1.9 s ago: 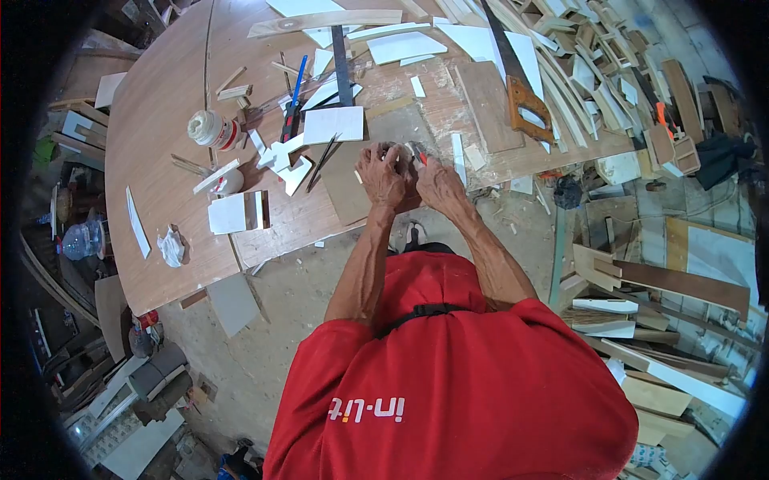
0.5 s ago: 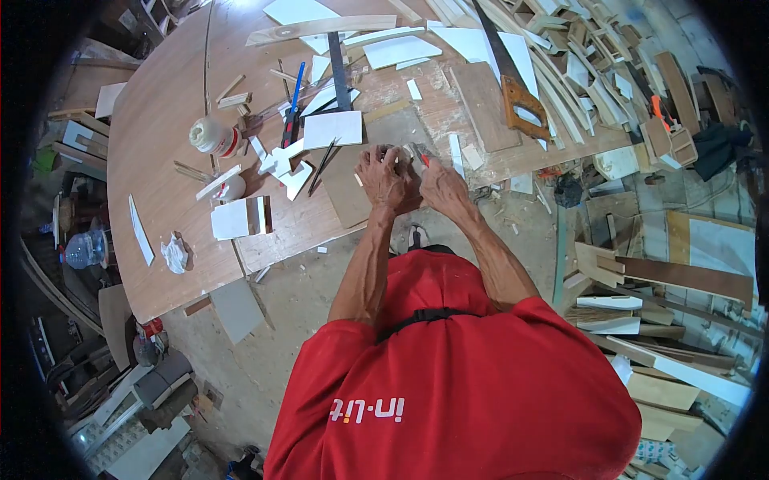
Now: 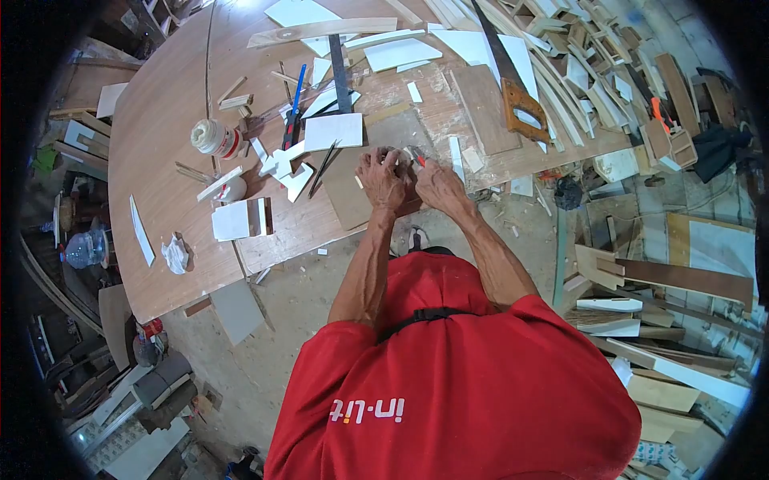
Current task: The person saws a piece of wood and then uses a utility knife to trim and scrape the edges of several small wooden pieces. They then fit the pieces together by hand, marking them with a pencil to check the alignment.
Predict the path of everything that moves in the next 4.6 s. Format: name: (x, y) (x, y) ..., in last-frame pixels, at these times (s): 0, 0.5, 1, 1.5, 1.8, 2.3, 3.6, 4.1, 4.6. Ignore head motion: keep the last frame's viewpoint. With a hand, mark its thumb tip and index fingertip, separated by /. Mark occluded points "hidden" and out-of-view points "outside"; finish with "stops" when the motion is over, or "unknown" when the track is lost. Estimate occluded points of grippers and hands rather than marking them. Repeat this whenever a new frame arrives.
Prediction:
red utility knife: (419, 160) (426, 170) (419, 160) (417, 157) (425, 168) (429, 165) (423, 168) (448, 162) (450, 181)
straight flat wooden strip: (359, 182) (358, 182) (358, 182) (361, 183) (359, 183) (360, 176) (361, 177) (412, 157) hidden
left hand: (404, 167)/(398, 152) (402, 166)/(399, 153) (407, 164)/(400, 154) (404, 166)/(400, 154) (406, 166)/(399, 153) (404, 163)/(397, 149) (406, 168)/(403, 156) (412, 166)/(405, 156) (434, 194)/(421, 171)
right hand: (419, 182)/(425, 176) (430, 186)/(436, 185) (420, 183)/(425, 177) (425, 183)/(432, 181) (427, 189)/(432, 190) (429, 178)/(435, 179) (425, 183)/(428, 180) (446, 169)/(447, 167) (446, 191)/(451, 191)

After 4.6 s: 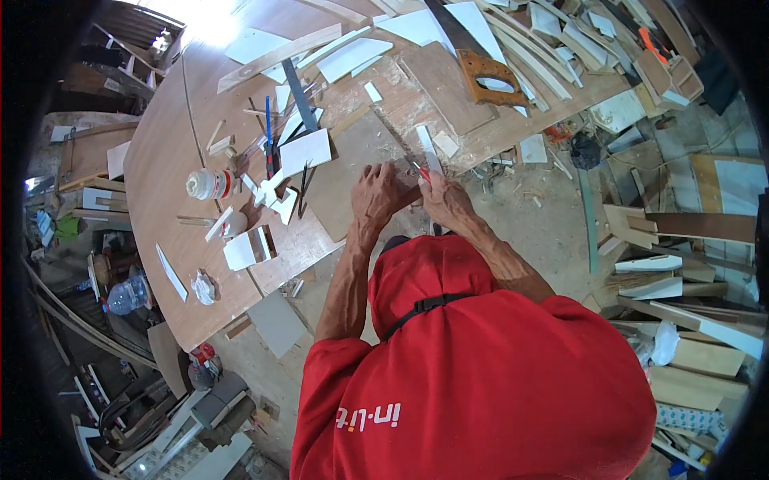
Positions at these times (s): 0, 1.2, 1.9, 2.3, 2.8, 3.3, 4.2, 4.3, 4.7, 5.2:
red utility knife: (423, 173) (414, 180) (415, 138) (395, 116) (406, 126) stops
straight flat wooden strip: hidden hidden (369, 195) (366, 190) (342, 164) (357, 141) (380, 118) (388, 115) (340, 130) (349, 121)
white rectangular board: (305, 151) (305, 151) (305, 151) (305, 151) (305, 151) (310, 152) (354, 123) stops
notched white wooden piece: (269, 186) (269, 186) (269, 186) (269, 186) (269, 186) (269, 186) (290, 169) (290, 166) (305, 159) (334, 159)
left hand: (411, 190)/(392, 170) (397, 186)/(396, 172) (353, 171)/(350, 159) (347, 173)/(339, 167) (326, 153)/(310, 148) (290, 175)/(281, 141) (280, 182)/(271, 157) (277, 183)/(265, 154) (297, 182)/(262, 143) (306, 188)/(307, 167)
right hand: (422, 183)/(431, 182) (414, 193)/(424, 191) (416, 147)/(423, 136) (401, 125)/(404, 111) (351, 174)/(351, 155) (353, 155)/(369, 152) (376, 123)/(390, 129) (375, 126)/(389, 132) (330, 146)/(342, 159) (344, 135)/(355, 151)

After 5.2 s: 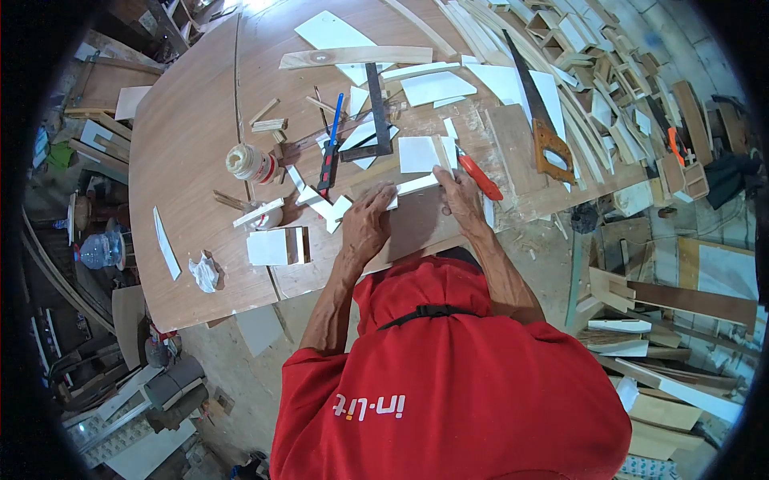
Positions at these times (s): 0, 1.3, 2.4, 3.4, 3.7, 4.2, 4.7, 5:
straight flat wooden strip: (442, 157) (426, 208) (430, 213) (429, 209) (454, 213) (440, 208) (426, 206) (424, 204)
notched white wooden piece: (413, 186) (423, 180) (432, 187) (432, 176) (416, 170) (410, 170) (428, 173) (431, 176)
left hand: (384, 208)/(394, 188) (407, 212)/(403, 192) (409, 216)/(410, 177) (402, 214)/(411, 170) (397, 196)/(399, 168) (396, 189)/(399, 173) (403, 203)/(406, 169) (403, 207)/(411, 170)
right hand: (437, 169)/(436, 185) (435, 219)/(435, 213) (443, 224)/(436, 209) (437, 217)/(428, 197) (457, 213)/(449, 190) (453, 217)/(437, 186) (430, 214)/(424, 201) (429, 210)/(423, 193)

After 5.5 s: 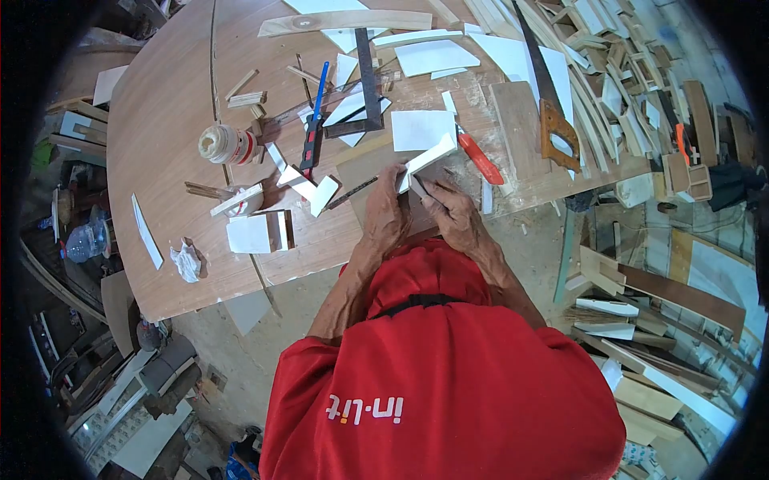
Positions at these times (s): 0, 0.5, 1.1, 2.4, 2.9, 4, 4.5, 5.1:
notched white wooden piece: (427, 158) (431, 169) (420, 169) (417, 162) (418, 164) (419, 173) (422, 174) (426, 176)
left hand: (401, 191)/(404, 163) (414, 195)/(414, 179) (406, 194)/(397, 177) (398, 180)/(399, 170) (398, 187)/(398, 174) (405, 201)/(390, 170) (411, 207)/(392, 172) (419, 210)/(412, 177)
right hand: (427, 198)/(420, 179) (438, 195)/(439, 195) (427, 182)/(434, 183) (420, 193)/(420, 188) (421, 197)/(418, 188) (431, 205)/(425, 188) (435, 206)/(428, 192) (437, 209)/(430, 196)

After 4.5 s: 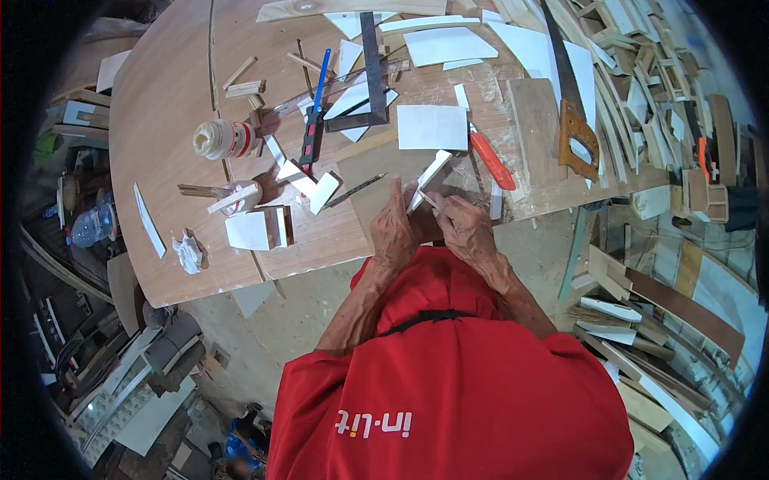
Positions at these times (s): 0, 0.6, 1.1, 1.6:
left hand: (414, 211)/(395, 175) (423, 214)/(416, 180) (418, 206)/(413, 184) (406, 198)/(411, 170)

